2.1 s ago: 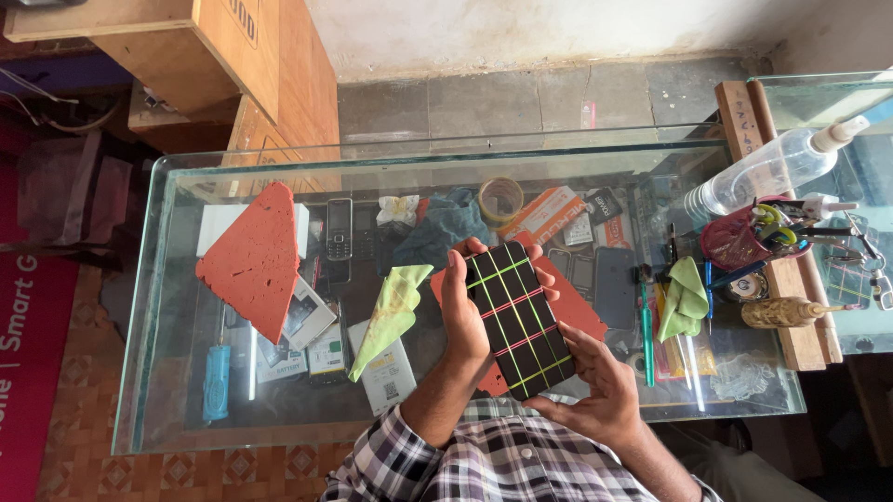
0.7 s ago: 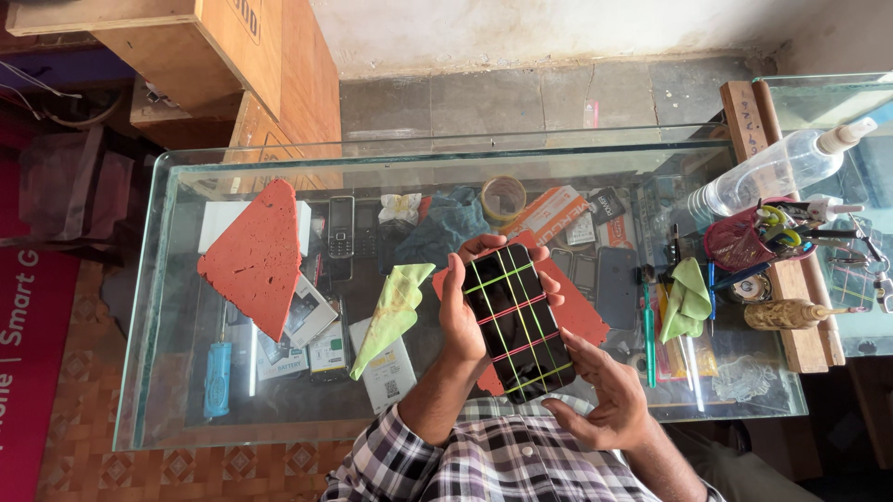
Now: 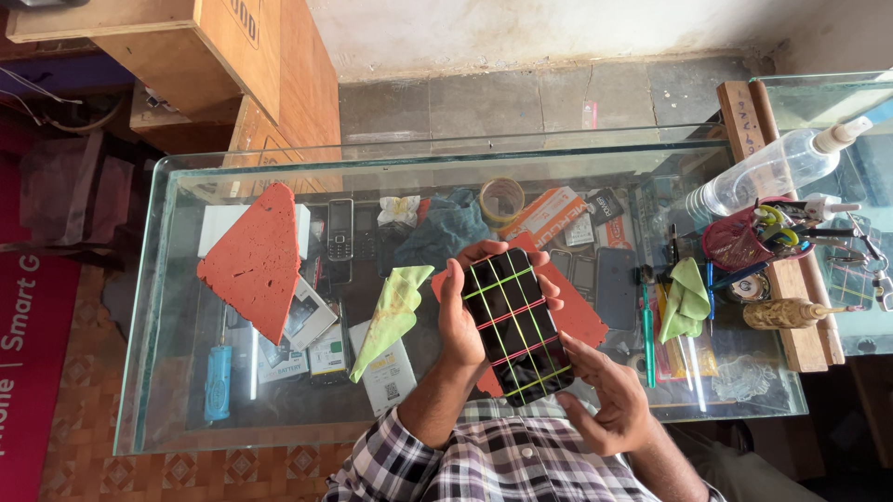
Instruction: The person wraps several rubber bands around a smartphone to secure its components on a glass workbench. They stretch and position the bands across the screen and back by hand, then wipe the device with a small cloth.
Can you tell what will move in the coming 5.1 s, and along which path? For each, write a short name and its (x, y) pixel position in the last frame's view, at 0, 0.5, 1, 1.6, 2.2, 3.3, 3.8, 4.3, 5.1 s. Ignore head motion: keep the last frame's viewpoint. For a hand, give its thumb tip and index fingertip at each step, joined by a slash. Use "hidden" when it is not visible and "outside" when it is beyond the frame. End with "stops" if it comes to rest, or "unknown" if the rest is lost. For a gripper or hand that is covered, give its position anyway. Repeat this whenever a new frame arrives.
black smartphone wrapped in rubber bands: (516, 326) (515, 328) (515, 328) (561, 311) (529, 308) (530, 320) (501, 315) stops
small light green cloth: (682, 298) (682, 298) (682, 298) (682, 298) (682, 298) (682, 298) (683, 274) (584, 272) (558, 265)
left hand: (450, 259)/(504, 248) (446, 264)/(520, 244) (446, 266)/(518, 245) (549, 303)/(526, 228) (529, 278)/(499, 243) (533, 295)/(533, 257) (514, 276)/(512, 266) (514, 278)/(510, 266) (517, 284)/(512, 267)
right hand: (564, 395)/(567, 336) (568, 390)/(568, 339) (562, 388)/(568, 335) (595, 346)/(561, 333) (578, 345)/(554, 323) (564, 354)/(537, 339) (679, 266)/(704, 255) (533, 273)/(526, 259) (551, 258)/(551, 248)

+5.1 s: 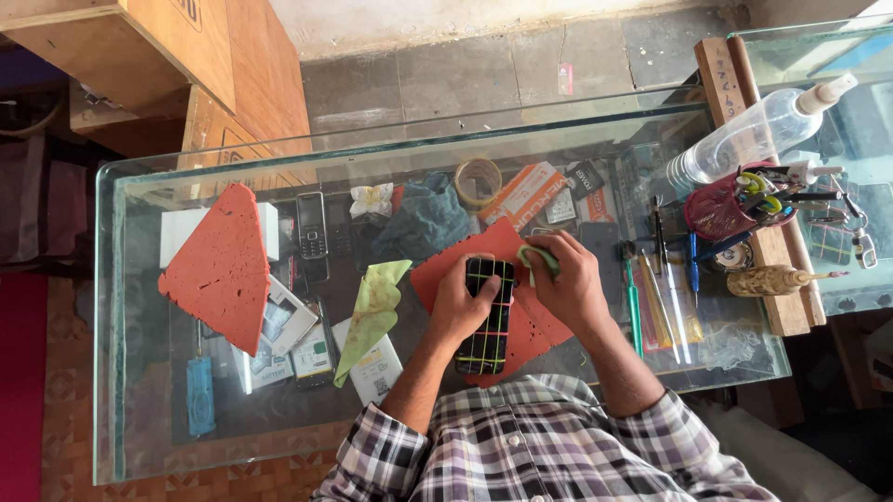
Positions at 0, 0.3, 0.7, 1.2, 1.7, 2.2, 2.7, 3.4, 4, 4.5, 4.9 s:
small light green cloth: (539, 261) (550, 286) (548, 274) (548, 295) (546, 298) (544, 319) (541, 310) (547, 320) (544, 316) (542, 324) (546, 312)
right hand: (532, 252)/(531, 242) (519, 275)/(517, 266) (538, 264)/(539, 259) (522, 285)/(520, 278) (526, 284)/(522, 279) (523, 316)/(519, 308) (514, 298)/(524, 297) (517, 302)/(530, 306) (522, 300)/(535, 304) (518, 311)/(532, 314) (531, 303)/(541, 304)

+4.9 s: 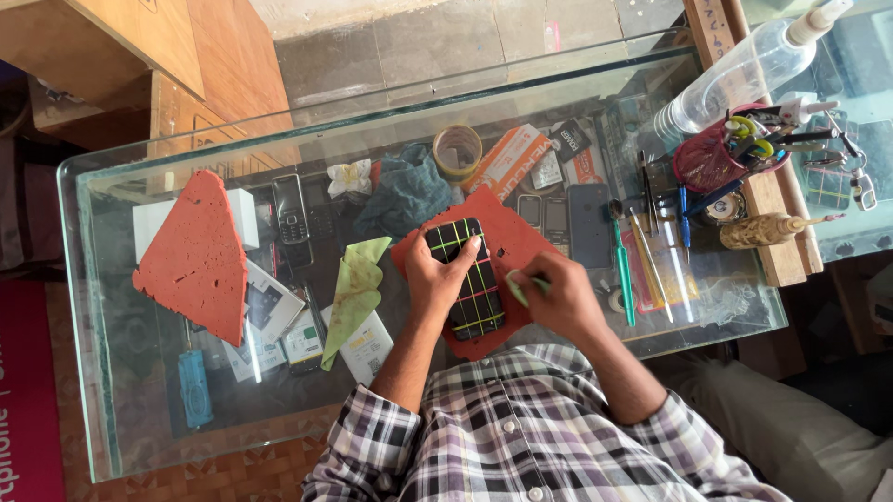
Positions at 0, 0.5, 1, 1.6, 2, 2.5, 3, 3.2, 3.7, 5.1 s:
small light green cloth: (527, 286) (530, 303) (536, 315) (533, 342) (562, 339) (534, 345) (533, 340) (529, 345) (531, 343) (533, 329)
left hand: (477, 241)/(462, 232) (476, 240)/(462, 234) (471, 234)/(456, 226) (465, 232)/(449, 224) (465, 230)/(450, 228) (463, 232)/(447, 228) (463, 232)/(448, 229) (464, 231)/(448, 228) (462, 231)/(448, 231) (467, 234)/(440, 217)
right hand: (515, 278)/(525, 278) (503, 292)/(522, 295) (515, 306)/(530, 307) (499, 335)/(512, 332) (491, 332)/(502, 330) (488, 332)/(503, 334) (494, 323)/(509, 328) (483, 334)/(501, 336) (488, 330)/(504, 331) (492, 333)/(517, 325)

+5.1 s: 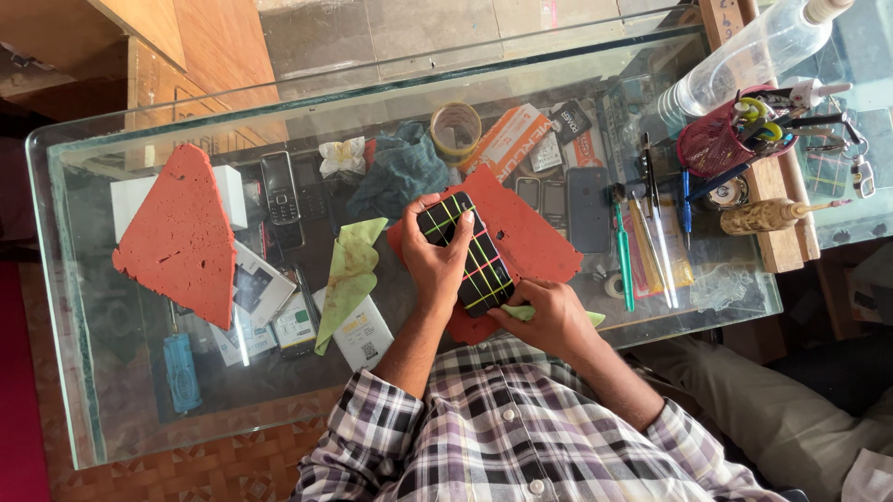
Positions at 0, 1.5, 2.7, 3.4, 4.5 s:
black smartphone wrapped in rubber bands: (466, 255) (469, 257) (469, 273) (471, 272) (499, 294)
small light green cloth: (533, 312) (540, 305) (538, 307) (538, 308) (552, 286)
left hand: (467, 214)/(439, 196) (452, 216)/(446, 200) (439, 233)/(484, 222) (437, 233)/(489, 224) (515, 290)/(511, 279)
right hand: (492, 317)/(517, 308) (506, 309)/(530, 300) (505, 317)/(529, 305) (506, 318)/(529, 306) (531, 282)/(538, 263)

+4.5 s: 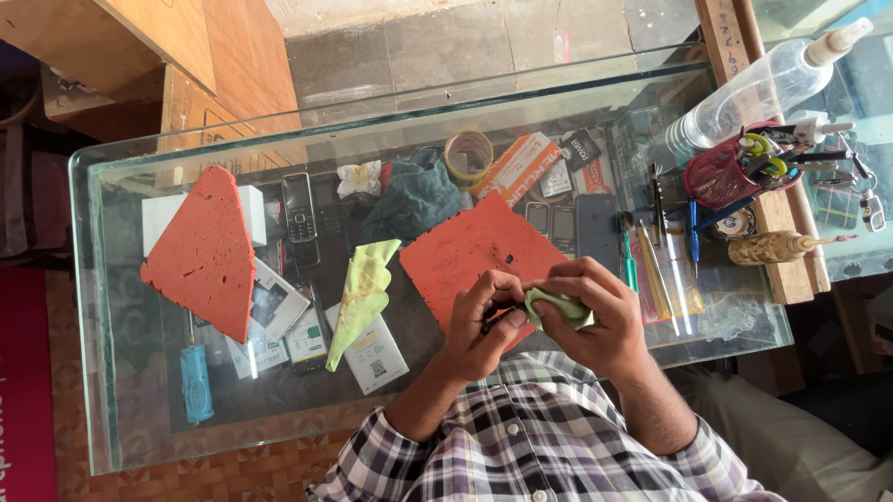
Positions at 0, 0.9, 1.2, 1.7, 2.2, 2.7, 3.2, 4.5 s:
black smartphone wrapped in rubber bands: (505, 312) (507, 311) (509, 307) (494, 295) (547, 304) (480, 284) stops
small light green cloth: (557, 307) (552, 305) (553, 302) (584, 337) (593, 315) (545, 275) (522, 245) (495, 236)
left hand: (521, 310)/(517, 299) (512, 310)/(511, 296) (515, 309)/(513, 295) (427, 257)/(463, 235) (469, 265)/(497, 247) (492, 259)/(477, 228) (493, 257)/(478, 230) (493, 261)/(482, 240)
right hand: (536, 303)/(544, 284) (544, 297)/(543, 284) (544, 288)/(545, 278) (566, 291)/(555, 288) (572, 273)/(560, 263) (540, 253)/(545, 240) (504, 238)/(500, 225) (476, 234)/(474, 224)

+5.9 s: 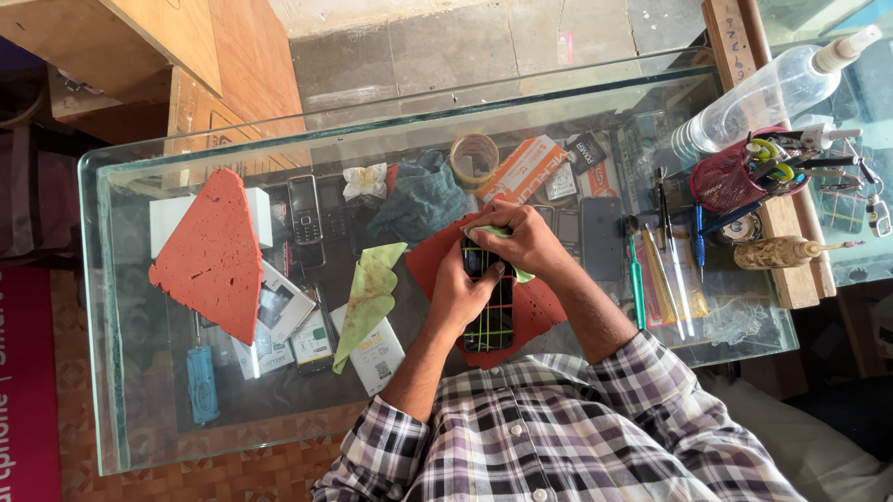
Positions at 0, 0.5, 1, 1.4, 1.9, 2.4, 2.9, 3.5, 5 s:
small light green cloth: (502, 244) (501, 243) (501, 243) (506, 245) (550, 258) (541, 271) (543, 272) (543, 271) (537, 299)
left hand: (502, 266)/(493, 240) (500, 266)/(491, 242) (498, 268)/(491, 243) (500, 269)/(492, 247) (494, 263)/(482, 242) (487, 263)/(472, 236) (491, 265)/(467, 236) (485, 260)/(481, 235) (494, 257)/(472, 231)
right hand: (474, 238)/(466, 226) (470, 238)/(463, 226) (470, 237)/(464, 228) (476, 232)/(472, 228) (552, 213)/(540, 209) (537, 239)/(529, 244) (534, 240)/(527, 243) (534, 239)/(527, 241) (516, 296)/(520, 287)

